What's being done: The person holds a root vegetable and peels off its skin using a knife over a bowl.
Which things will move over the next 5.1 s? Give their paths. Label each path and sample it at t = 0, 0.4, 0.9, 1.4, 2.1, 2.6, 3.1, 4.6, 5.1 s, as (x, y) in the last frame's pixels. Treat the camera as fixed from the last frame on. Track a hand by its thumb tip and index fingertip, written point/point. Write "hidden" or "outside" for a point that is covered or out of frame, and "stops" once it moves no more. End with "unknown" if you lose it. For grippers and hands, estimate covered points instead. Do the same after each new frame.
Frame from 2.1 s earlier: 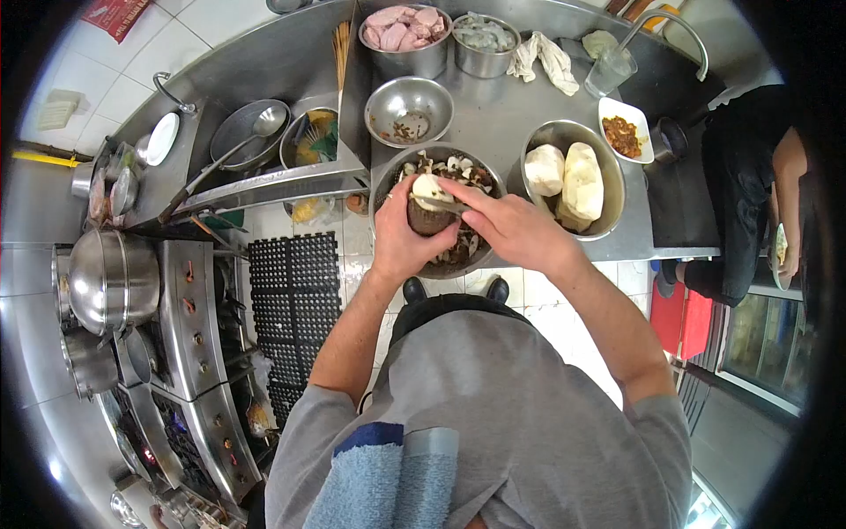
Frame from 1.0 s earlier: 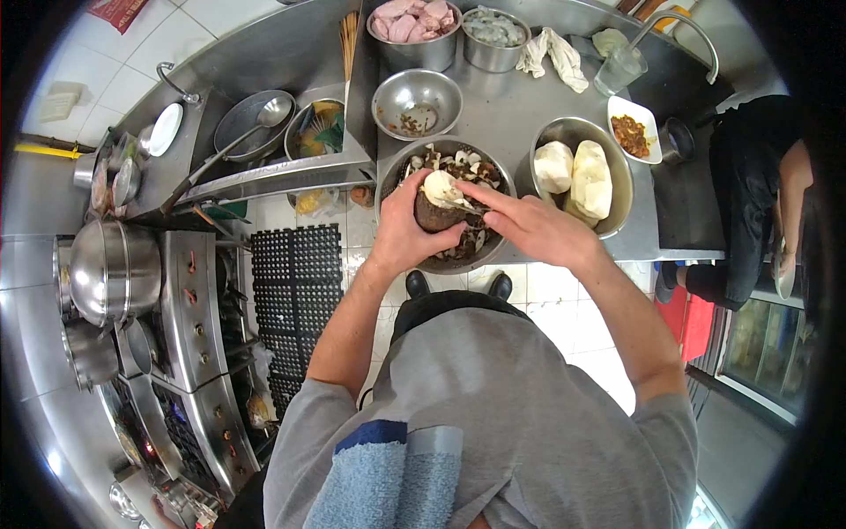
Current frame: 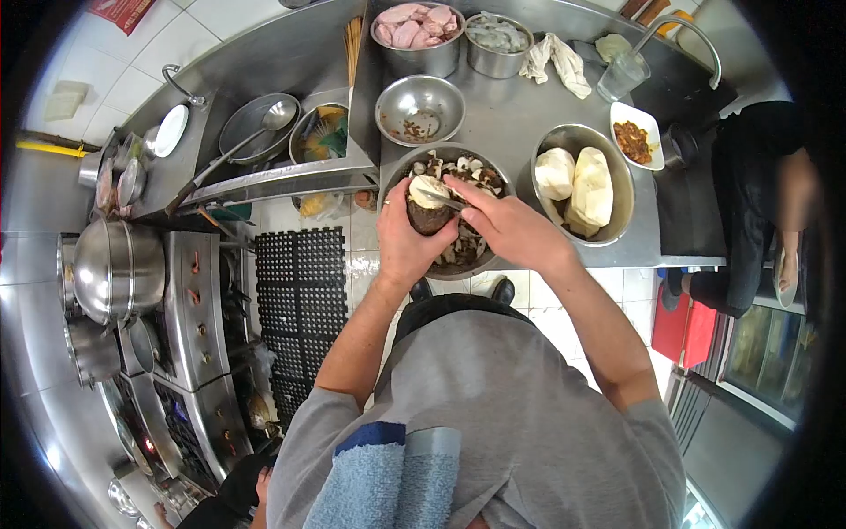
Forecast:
small metal peeling knife: (447, 201) (436, 173) (470, 213) (469, 223) (464, 203) (458, 210) (474, 191) (439, 198) (461, 205)
left hand: (454, 218)/(410, 177) (454, 210)/(409, 178) (393, 178)/(423, 176) (384, 174)/(421, 171) (411, 183)/(424, 181) (382, 183)/(415, 176) (391, 189)/(420, 181) (419, 187)/(421, 180) (407, 190)/(424, 189)
right hand: (468, 209)/(449, 174) (455, 192)/(444, 170) (483, 215)/(473, 185) (486, 235)/(473, 196) (476, 206)/(470, 208) (476, 224)/(471, 189) (485, 202)/(474, 201) (463, 214)/(450, 186) (472, 214)/(457, 187)

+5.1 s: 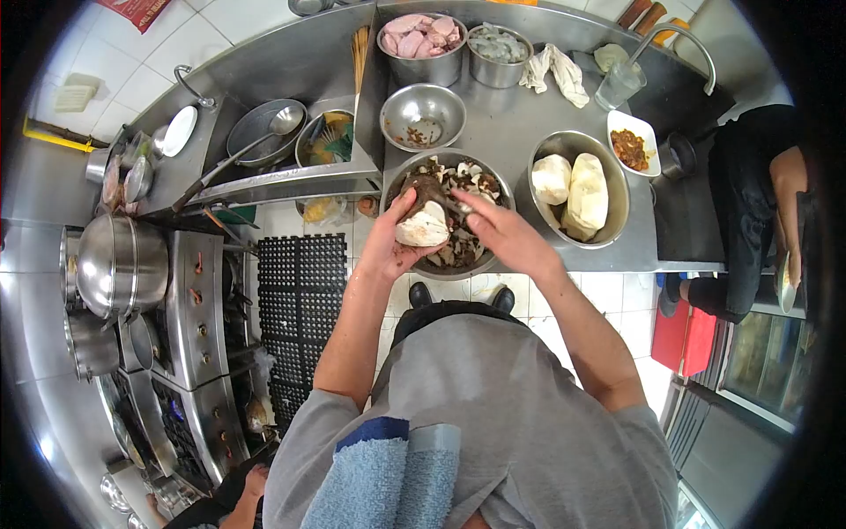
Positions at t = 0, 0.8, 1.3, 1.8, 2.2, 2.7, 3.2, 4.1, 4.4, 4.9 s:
large brown-skinned taro root: (423, 216) (432, 223) (427, 223) (443, 233) (430, 217) (431, 222) (439, 229) (411, 195) (409, 193) (428, 199)
small metal peeling knife: (460, 206) (437, 193) (432, 190) (448, 180) (470, 188) (455, 204) (446, 172) (457, 209) (454, 214) (468, 206)
left hand: (409, 192)/(426, 191) (418, 198)/(429, 195) (412, 197)/(432, 199) (430, 206)/(449, 210) (415, 206)/(426, 189) (421, 209)/(423, 189) (439, 223)/(426, 197) (401, 184)/(399, 174) (391, 181)/(394, 172) (408, 180)/(420, 173)
right hand: (470, 215)/(457, 189) (458, 205)/(443, 184) (452, 195)/(440, 175) (466, 195)/(453, 179) (474, 197)/(462, 201) (472, 214)/(458, 182) (459, 185)/(456, 182) (475, 221)/(463, 191) (472, 227)/(460, 197) (482, 213)/(468, 190)

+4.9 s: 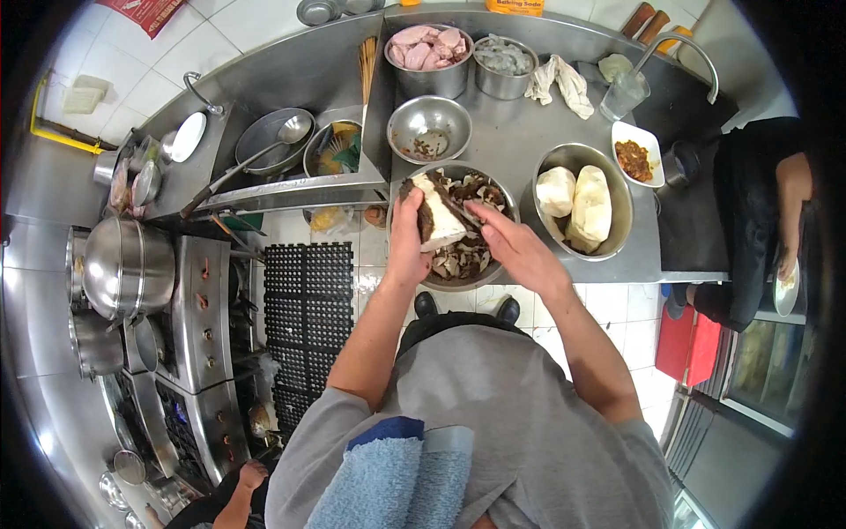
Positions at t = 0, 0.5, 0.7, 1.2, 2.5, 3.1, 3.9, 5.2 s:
large brown-skinned taro root: (434, 212) (431, 214) (430, 219) (428, 214) (433, 225) (440, 228) (438, 234) (428, 210)
small metal peeling knife: (473, 220) (462, 232) (457, 228) (466, 230) (468, 215) (436, 181) (450, 206) (461, 228)
left hand: (415, 193)/(426, 186) (408, 191)/(426, 189) (411, 194)/(434, 193) (406, 187)/(431, 188) (433, 220)/(432, 198) (442, 220)/(436, 199) (427, 226)/(447, 216) (412, 196)/(429, 189)
right hand: (486, 227)/(473, 203) (477, 239)/(463, 210) (473, 236)/(459, 208) (480, 235)/(463, 210) (474, 222)/(464, 195) (453, 201)/(445, 187) (469, 215)/(457, 193) (481, 239)/(471, 209)

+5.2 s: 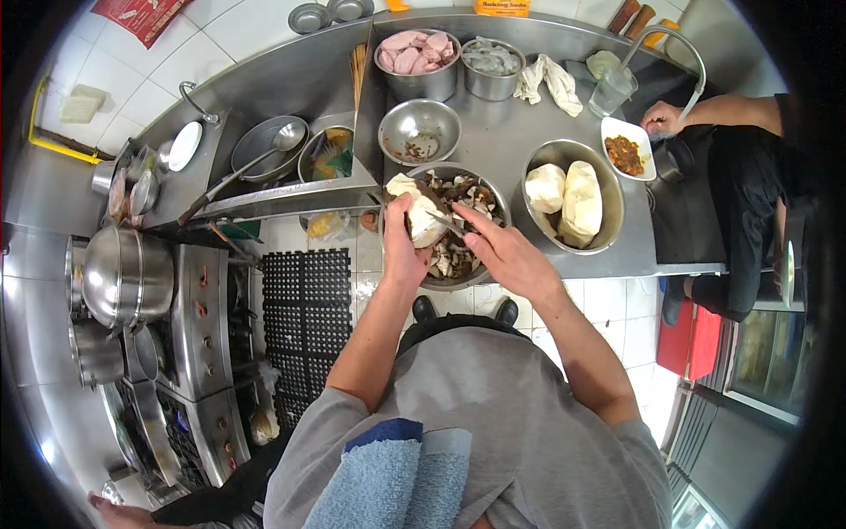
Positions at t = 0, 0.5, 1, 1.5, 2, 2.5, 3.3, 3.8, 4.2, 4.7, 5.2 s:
large brown-skinned taro root: (419, 210) (432, 220) (428, 212) (446, 222) (434, 215) (443, 230) (421, 202) (429, 204) (422, 211) (422, 212) (433, 218)
small metal peeling knife: (451, 226) (451, 213) (466, 224) (465, 198) (458, 211) (449, 188) (457, 214) (463, 210) (447, 206) (462, 222) (449, 206)
left hand: (402, 196)/(419, 189) (415, 205)/(434, 201) (407, 193)/(429, 187) (425, 205)/(448, 199) (414, 196)/(439, 191) (422, 209)/(447, 204) (405, 187)/(425, 181) (413, 188)/(430, 181) (407, 194)/(424, 190) (407, 193)/(430, 193) (417, 197)/(439, 197)
right hand: (470, 236)/(460, 207) (463, 219)/(454, 200) (477, 232)/(461, 208) (475, 208)/(465, 191) (470, 225)/(459, 204) (462, 198)/(451, 185) (474, 229)/(464, 200) (478, 226)/(467, 200) (458, 213)/(448, 194) (476, 235)/(461, 207) (466, 216)/(452, 193)

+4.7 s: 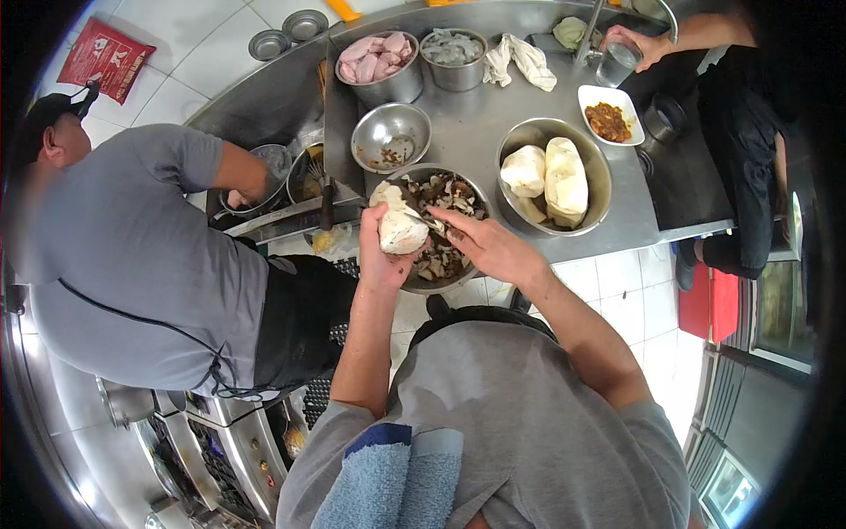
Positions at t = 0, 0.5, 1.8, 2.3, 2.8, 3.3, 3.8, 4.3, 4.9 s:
large brown-skinned taro root: (398, 220) (409, 224) (407, 227) (399, 234) (404, 232) (413, 240) (412, 239) (422, 246) (393, 217)
small metal peeling knife: (436, 224) (421, 209) (419, 203) (452, 223) (416, 210) (434, 197) (428, 216) (416, 188) (426, 204)
left hand: (379, 203)/(404, 199) (389, 206)/(413, 201) (383, 214)/(410, 205) (386, 228)/(408, 215) (400, 226)/(414, 214) (414, 240)/(427, 227) (411, 238)/(421, 225) (424, 247)/(428, 227) (373, 202)/(396, 191)
right hand: (451, 235)/(434, 209) (440, 217)/(424, 196) (432, 211)/(414, 189) (445, 216)/(429, 213) (437, 223)/(421, 198) (442, 202)/(437, 202) (447, 226)/(430, 201) (427, 193)/(419, 184) (444, 215)/(441, 180)

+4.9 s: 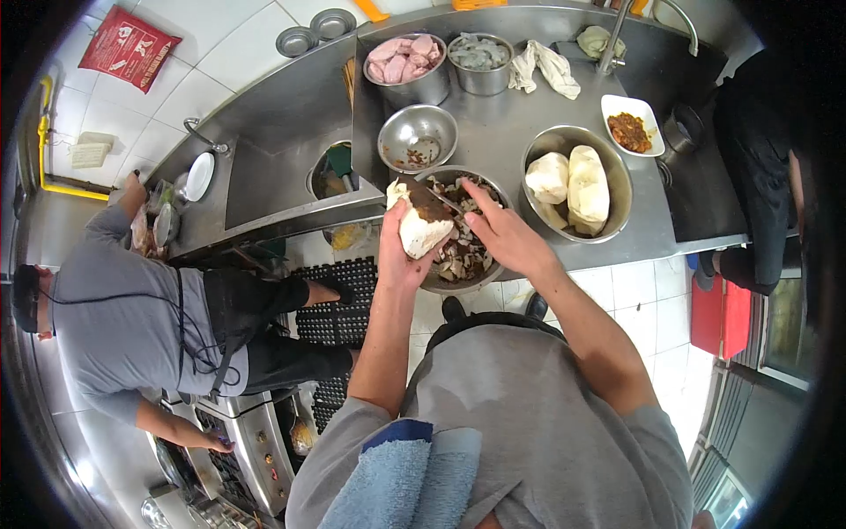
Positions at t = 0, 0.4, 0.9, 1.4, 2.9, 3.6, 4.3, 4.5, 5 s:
large brown-skinned taro root: (419, 217) (414, 215) (422, 224) (417, 215) (415, 218) (423, 226) (429, 240) (426, 242) (449, 246)
small metal peeling knife: (452, 205) (449, 225) (463, 197) (453, 220) (455, 217) (468, 212) (434, 214) (426, 212) (459, 196)
left hand: (401, 201)/(423, 191) (405, 203)/(414, 190) (406, 209)/(420, 199) (403, 200)/(418, 189) (406, 209)/(418, 204) (399, 207)/(421, 201) (409, 213)/(430, 209) (406, 217)/(428, 213) (426, 230)/(452, 224)
right hand: (470, 216)/(468, 182) (467, 238)/(454, 206) (469, 206)/(457, 208) (471, 231)/(457, 204) (471, 232)/(461, 205) (475, 222)/(468, 191) (459, 222)/(441, 200) (453, 220)/(434, 201) (470, 204)/(458, 187)

